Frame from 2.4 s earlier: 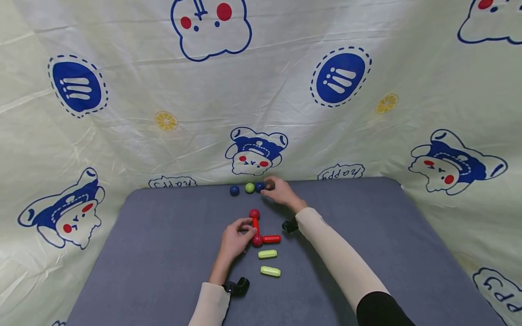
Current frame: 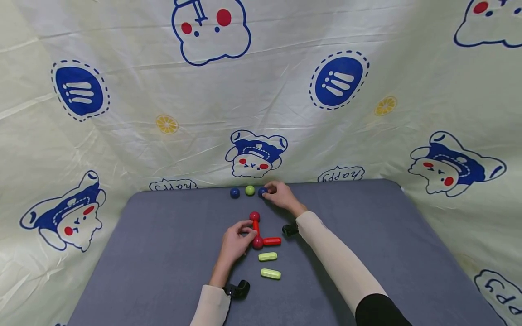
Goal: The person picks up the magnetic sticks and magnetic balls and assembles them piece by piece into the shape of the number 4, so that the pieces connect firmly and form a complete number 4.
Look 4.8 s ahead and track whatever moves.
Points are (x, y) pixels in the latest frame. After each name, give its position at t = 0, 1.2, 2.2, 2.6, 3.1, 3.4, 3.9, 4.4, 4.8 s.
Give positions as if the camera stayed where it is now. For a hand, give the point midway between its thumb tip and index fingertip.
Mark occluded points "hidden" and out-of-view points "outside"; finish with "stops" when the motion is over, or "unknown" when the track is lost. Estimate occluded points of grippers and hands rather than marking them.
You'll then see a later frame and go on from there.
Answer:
blue magnetic ball: (263, 192) (269, 200) (276, 219) (280, 225) (284, 233) (286, 236) stops
right hand: (273, 190) (279, 199) (287, 218) (290, 224) (295, 231) (296, 234) stops

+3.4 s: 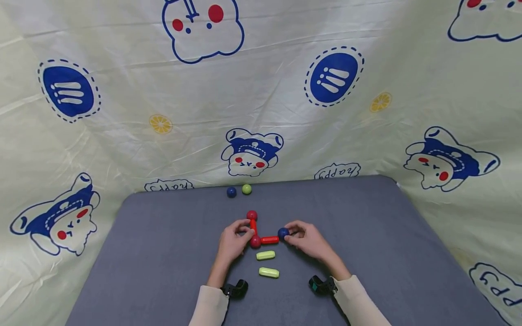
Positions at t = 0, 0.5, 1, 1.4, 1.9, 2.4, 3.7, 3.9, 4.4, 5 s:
right hand: (293, 232) (293, 234) (293, 234) (293, 235) (293, 235) (294, 233) (275, 250) (274, 252) (275, 257) (278, 247)

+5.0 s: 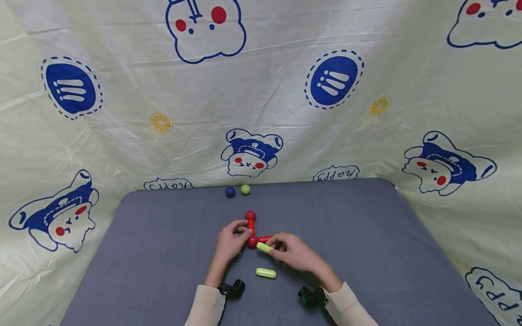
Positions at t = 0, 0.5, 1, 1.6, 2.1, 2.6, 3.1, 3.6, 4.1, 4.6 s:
light green magnetic stick: (265, 248) (273, 230) (275, 221) (279, 222) stops
right hand: (276, 248) (284, 232) (286, 223) (288, 223) (289, 225) (289, 225) (288, 227) (286, 228) (289, 227) (290, 225)

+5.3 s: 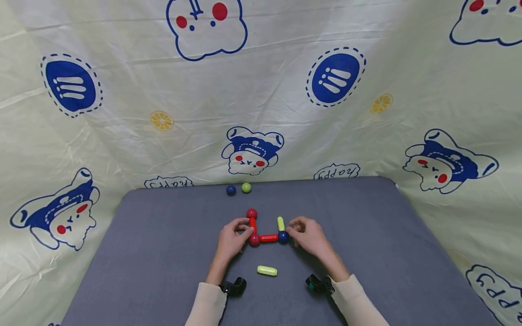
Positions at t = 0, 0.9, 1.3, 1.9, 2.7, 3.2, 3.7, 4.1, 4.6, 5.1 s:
right hand: (296, 225) (292, 230) (290, 229) (286, 210) (265, 195) (258, 186) (257, 185) (256, 188) stops

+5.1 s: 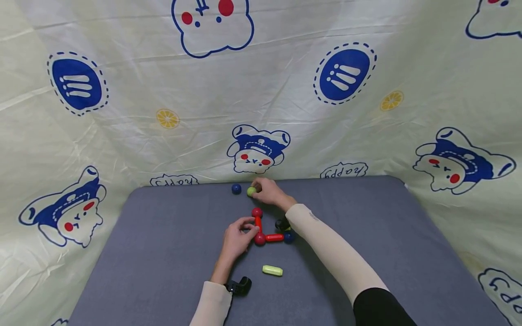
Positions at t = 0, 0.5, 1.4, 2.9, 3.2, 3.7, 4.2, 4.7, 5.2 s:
light green magnetic ball: (251, 191) (265, 196) (284, 206) (284, 210) stops
right hand: (261, 190) (275, 195) (294, 205) (295, 209) (295, 208) (297, 209) (301, 212) (290, 250) (283, 267)

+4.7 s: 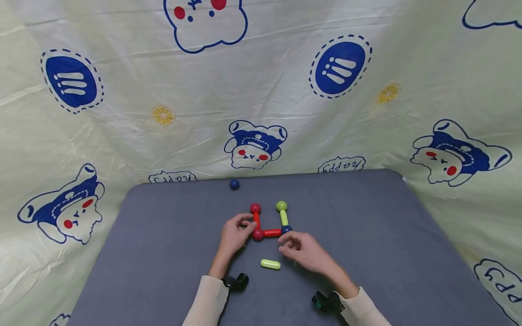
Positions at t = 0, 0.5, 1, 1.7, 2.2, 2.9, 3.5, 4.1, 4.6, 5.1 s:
light green magnetic stick: (271, 264) (270, 264) (274, 262) (290, 245) stops
right hand: (287, 244) (281, 261) (285, 262) (301, 246) (303, 246) (301, 245) (293, 225) (270, 209) (258, 189) (248, 177)

